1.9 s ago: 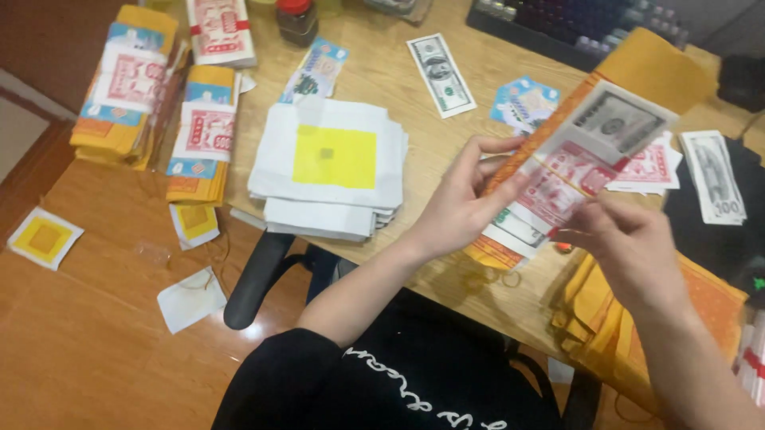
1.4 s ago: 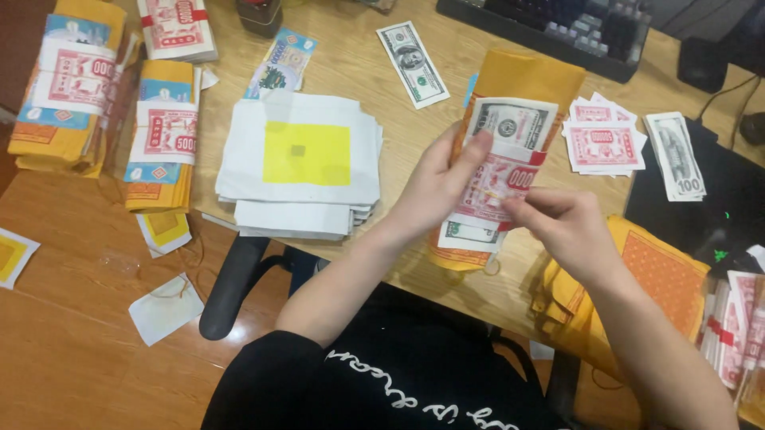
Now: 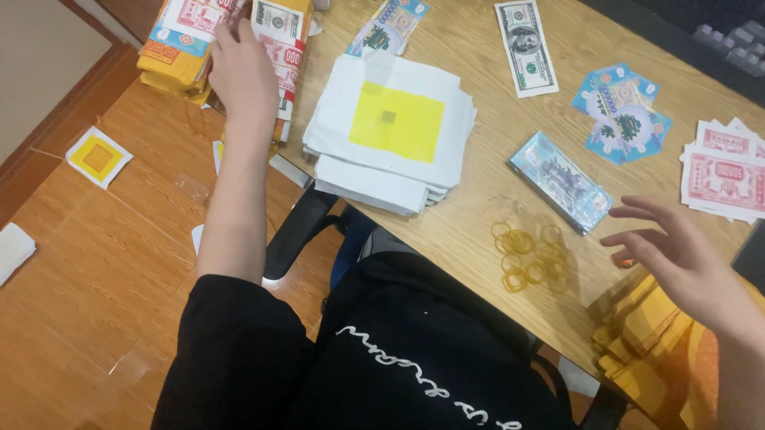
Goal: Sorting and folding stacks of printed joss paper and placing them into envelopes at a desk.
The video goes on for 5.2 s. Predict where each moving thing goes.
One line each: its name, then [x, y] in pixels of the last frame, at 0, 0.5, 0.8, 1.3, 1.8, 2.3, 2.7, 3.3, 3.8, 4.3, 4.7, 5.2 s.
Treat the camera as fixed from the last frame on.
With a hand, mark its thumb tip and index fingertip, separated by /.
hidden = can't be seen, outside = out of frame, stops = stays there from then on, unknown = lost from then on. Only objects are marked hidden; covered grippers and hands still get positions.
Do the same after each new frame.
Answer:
banded joss paper bundle: [273, 66] [275, 68] [256, 60] [255, 64] stops
orange patterned joss paper sheets: [705, 364] [705, 364] [705, 364] [705, 364] [735, 373] outside [727, 291] [698, 282] [679, 279] [650, 284] [664, 279] [617, 337]
white joss paper sheets with yellow square: [394, 119] [394, 119] [394, 119] [394, 119] [400, 114] [479, 120] [676, 290] [675, 282] [658, 286] [594, 315] [624, 314] hidden
left hand: [251, 43]/[246, 21] [303, 67]/[297, 20] [310, 63]/[310, 22] [374, 177]/[397, 148] [364, 156]/[395, 134] [433, 122]/[442, 119] [648, 237]/[625, 245] [642, 232]/[625, 241] [634, 254]/[619, 216] [622, 306]/[625, 302] [558, 267]/[561, 254] [513, 253]/[567, 281]
right hand: [627, 236]/[619, 201] [667, 229]/[648, 217] [730, 270]/[714, 258] outside [764, 396]/outside outside [745, 334]/outside [755, 347]/outside [709, 327]/[749, 304] [665, 377]/[671, 347] [706, 334]/[702, 301] [714, 371]/[687, 339]

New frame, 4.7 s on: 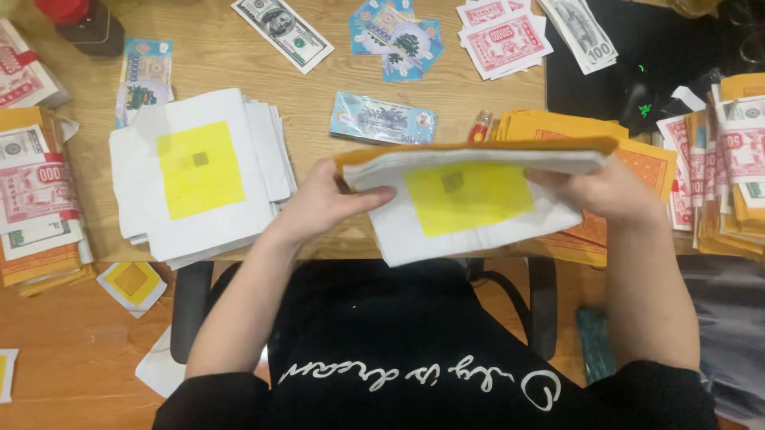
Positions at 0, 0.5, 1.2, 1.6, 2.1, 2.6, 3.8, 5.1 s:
orange patterned joss paper sheets: [476, 153] [465, 223] [261, 144] [189, 135] [176, 130] [208, 108] [240, 112] [304, 136]
imitation hundred-dollar note: [282, 29] [282, 29] [282, 29] [269, 28] [256, 28] [219, 109] [240, 122] [308, 147]
blue joss banknote: [396, 35] [396, 35] [396, 35] [396, 35] [396, 35] [396, 35] [386, 3] hidden
left hand: [392, 199]/[393, 185] [346, 214]/[393, 209] [259, 157]/[264, 141] [176, 136]/[163, 114] [165, 136]/[150, 116] [172, 114]/[182, 92] [239, 128]/[228, 105] [305, 151]/[302, 121]
right hand: [533, 173]/[519, 149] [547, 199]/[519, 187] [310, 28]/[323, 53] [269, 53]/[293, 34] [258, 15]/[270, 27] [228, 81]/[258, 103] [410, 10]/outside [506, 56]/[490, 15]

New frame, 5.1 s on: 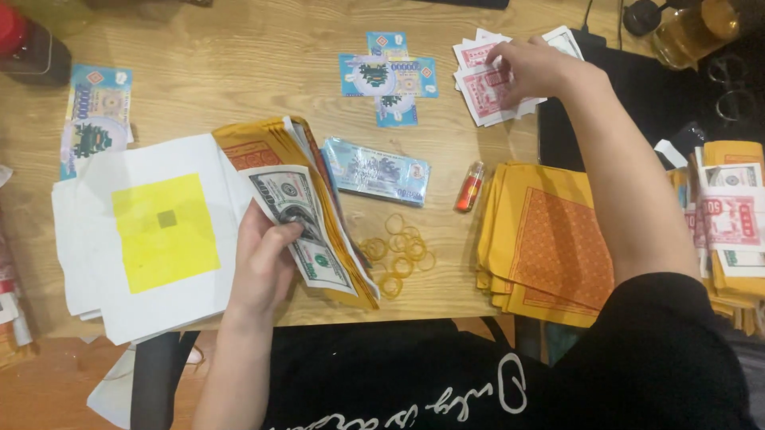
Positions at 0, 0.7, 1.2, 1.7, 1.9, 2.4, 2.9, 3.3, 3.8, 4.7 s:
orange patterned joss paper sheets: [293, 205] [329, 207] [385, 221] [370, 216] [387, 218] [405, 232] [300, 249] [298, 246] [357, 255] [390, 301]
imitation hundred-dollar note: [299, 227] [330, 221] [392, 233] [381, 243] [406, 253] [414, 265] [304, 272] [301, 269] [360, 275] [388, 323]
red and white joss banknote: [496, 91] [516, 93] [436, 230] [434, 226] [427, 238] [422, 269] [325, 262] [321, 259] [376, 271] [402, 323]
yellow rubber band: hidden hidden hidden hidden hidden hidden hidden [398, 231] [407, 232] [414, 298]
left hand: [296, 228]/[292, 192] [326, 219]/[318, 183] [379, 224]/[372, 183] [374, 228]/[352, 180] [397, 245]/[373, 191] [416, 269]/[395, 213] [289, 246]/[300, 223] [279, 243]/[289, 217] [356, 248]/[360, 231] [394, 291]/[395, 275]
right hand: [504, 109]/[489, 64] [527, 79]/[526, 78] [430, 276]/[434, 260] [445, 281]/[436, 268] [444, 251]/[448, 232] [428, 259]/[447, 233] [396, 261]/[390, 230] [389, 251]/[392, 247] [411, 241]/[409, 235] [428, 286]/[422, 303]

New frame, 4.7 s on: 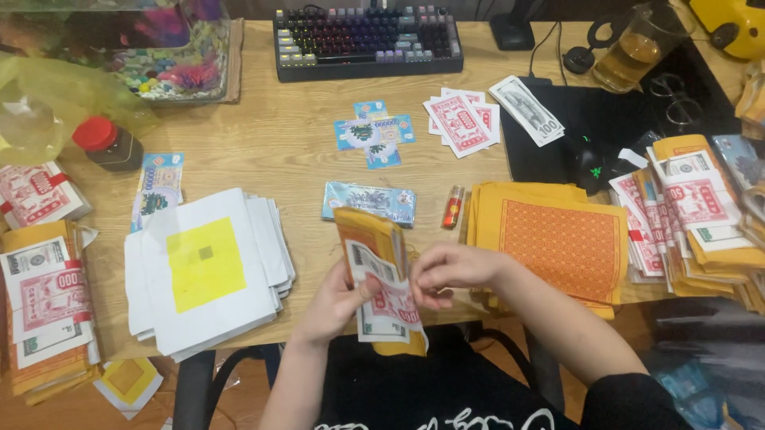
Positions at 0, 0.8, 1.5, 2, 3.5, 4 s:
orange patterned joss paper sheets: [380, 281] [387, 218] [365, 184] [437, 245] [5, 272] [20, 291]
imitation hundred-dollar note: [377, 290] [395, 240] hidden hidden hidden hidden
red and white joss banknote: [392, 299] [403, 240] hidden hidden hidden hidden
yellow rubber band: [406, 287] [400, 235] hidden hidden hidden hidden
left hand: [381, 270]/[383, 261] [401, 227]/[350, 187] [394, 210]/[383, 213] [263, 288]/[337, 237] [15, 303]/[1, 302] [77, 280]/[24, 278]
right hand: [418, 276]/[416, 293] [389, 225]/[394, 203] [398, 206]/[400, 213] [437, 234]/[434, 226] [476, 224]/[462, 224] [483, 230]/[471, 233]

